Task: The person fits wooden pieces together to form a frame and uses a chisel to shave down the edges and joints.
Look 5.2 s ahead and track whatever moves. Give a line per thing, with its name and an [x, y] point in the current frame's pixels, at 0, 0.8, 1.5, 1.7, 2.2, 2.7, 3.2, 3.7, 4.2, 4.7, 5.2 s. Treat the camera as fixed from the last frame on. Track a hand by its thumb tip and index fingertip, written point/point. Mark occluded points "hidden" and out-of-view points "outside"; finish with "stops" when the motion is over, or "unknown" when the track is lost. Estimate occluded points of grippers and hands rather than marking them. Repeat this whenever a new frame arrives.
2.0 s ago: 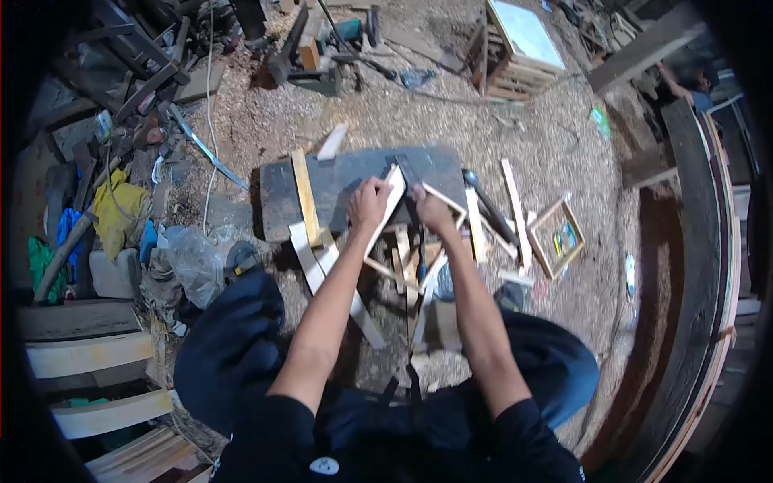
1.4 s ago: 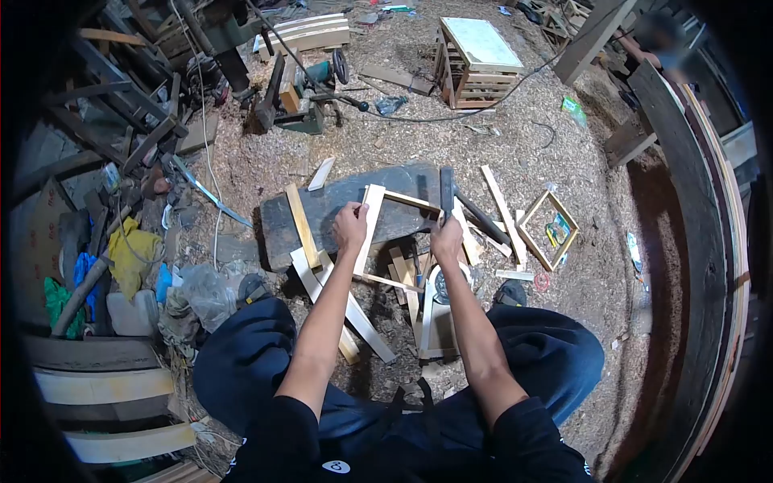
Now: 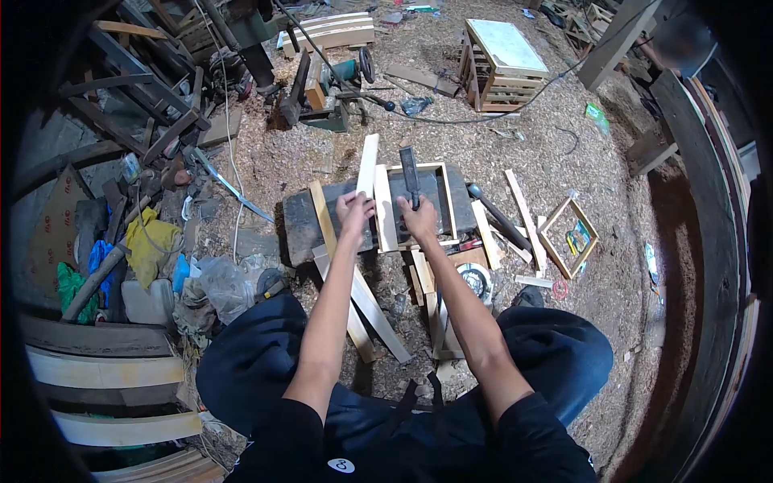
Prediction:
flat dark metal chisel: [411, 178] [417, 203] [413, 200] [414, 202] [413, 200] [415, 203] stops
short pale wooden slat: [367, 169] [401, 207] stops
left hand: [363, 192]/[358, 194] [387, 234]/[374, 219] stops
right hand: [399, 200]/[410, 207] [412, 227]/[420, 225] [408, 227]/[417, 224] [408, 228]/[417, 225] [407, 228]/[417, 223] [409, 231]/[419, 226] stops

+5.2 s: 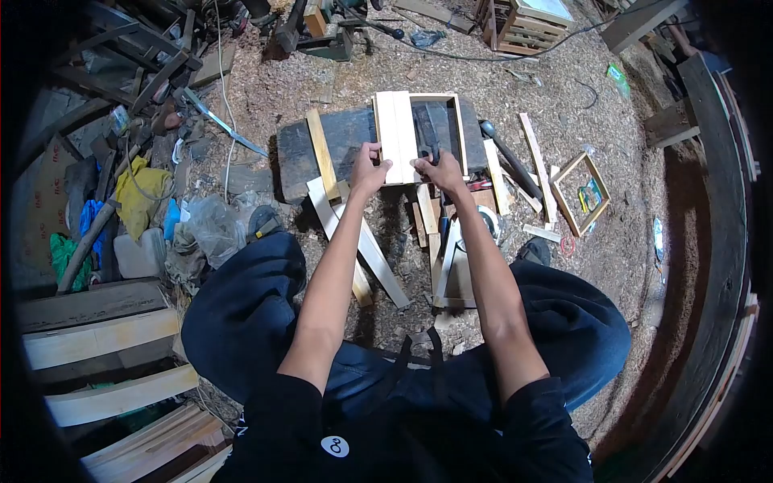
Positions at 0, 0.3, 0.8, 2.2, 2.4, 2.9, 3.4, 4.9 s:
flat dark metal chisel: [428, 135] [464, 123] [478, 127] [507, 236] [507, 235] [507, 233] [509, 231] [461, 172]
left hand: [389, 162]/[378, 148] [389, 157]/[377, 142] [389, 149]/[378, 135] [472, 241]/[476, 233] [478, 245]/[482, 237] [481, 237]/[481, 233] [476, 242]/[475, 237] [443, 186]/[443, 181]
right hand: [413, 163]/[428, 166] [449, 147]/[460, 155] [465, 153]/[472, 154] [497, 246]/[492, 246] [496, 245]/[495, 247] [497, 245]/[494, 248] [500, 243]/[496, 247] [452, 180]/[450, 184]

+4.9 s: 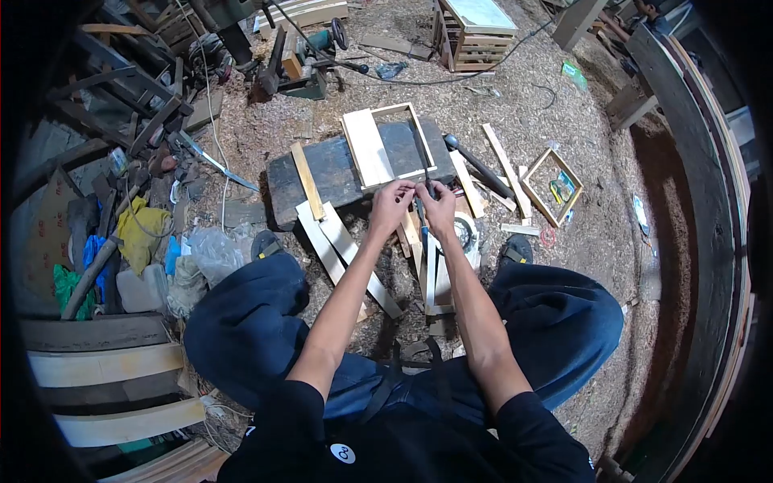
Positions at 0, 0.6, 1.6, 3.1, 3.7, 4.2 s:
flat dark metal chisel: [426, 176] [411, 166] [409, 165] [388, 163] [384, 170] [383, 171]
left hand: [412, 190]/[412, 187] [380, 172]/[381, 169] [385, 177]/[387, 174] [379, 181]/[378, 175] stops
right hand: [419, 184]/[419, 189] [413, 183]/[414, 183] [410, 181]/[411, 184] [398, 182]/[399, 191] [396, 187]/[399, 194] [394, 190]/[398, 197]

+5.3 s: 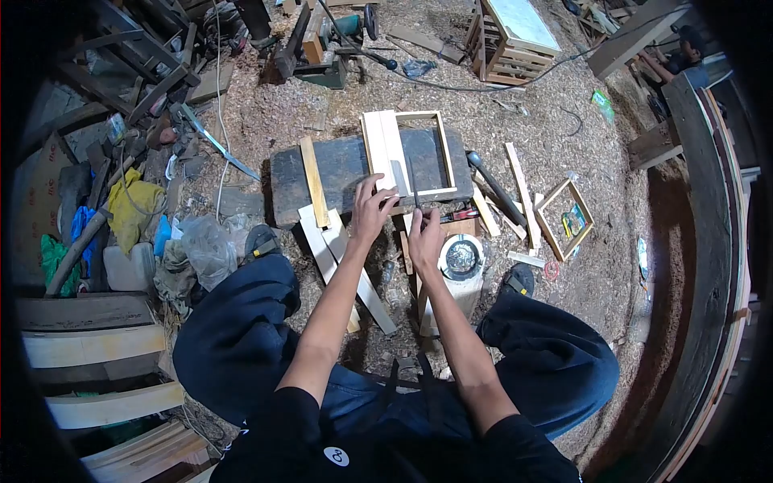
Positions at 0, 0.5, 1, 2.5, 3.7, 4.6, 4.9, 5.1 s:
rectangular wooden frame with attached slat: [408, 155] [408, 155] [408, 155] [410, 153] [377, 162] stops
flat dark metal chisel: [414, 191] [413, 191] [402, 191] [443, 174] [420, 188] [422, 166] [418, 175] [414, 189]
short pale wooden slat: [395, 153] [395, 153] [395, 153] [398, 150] [371, 175] stops
left hand: [396, 200]/[393, 190] [391, 202]/[393, 191] [383, 201]/[387, 192] [369, 174]/[412, 158] [393, 203]/[393, 167] stops
right hand: [417, 210]/[423, 215] [416, 212]/[423, 215] [408, 220]/[412, 205] [425, 190]/[432, 198] [432, 205]/[440, 214] [429, 194]/[440, 201] [427, 195]/[435, 200] [421, 204]/[430, 207]

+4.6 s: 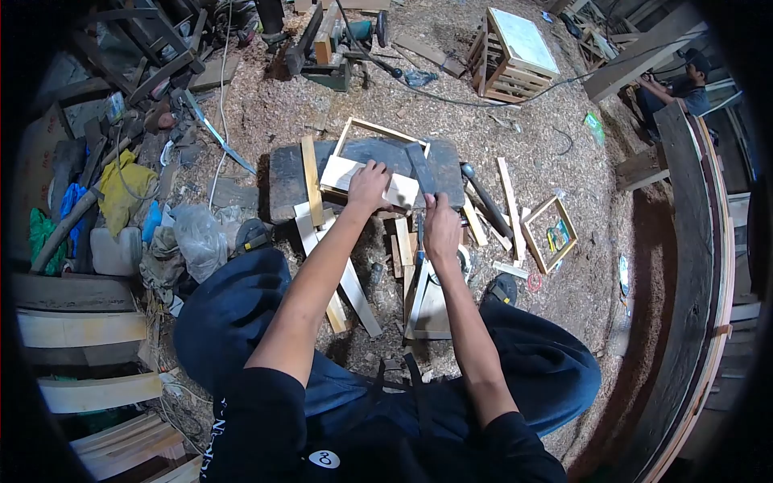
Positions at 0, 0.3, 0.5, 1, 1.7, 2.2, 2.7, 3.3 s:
flat dark metal chisel: [422, 173] [416, 181] [410, 194] [419, 177] [439, 179] [416, 204] [429, 197] [436, 190]
left hand: [387, 210]/[389, 173] [389, 208]/[391, 172] [388, 209]/[390, 173] [388, 210]/[390, 175] [392, 212]/[394, 172] [390, 210]/[402, 171] [393, 209]/[401, 172] [397, 186]/[402, 171]
right hand: [426, 199]/[435, 207] [423, 200]/[430, 206] [416, 209]/[424, 213] [424, 199]/[430, 207] [430, 195]/[434, 204] [414, 219]/[403, 230] [428, 214]/[420, 225] [417, 206]/[424, 212]

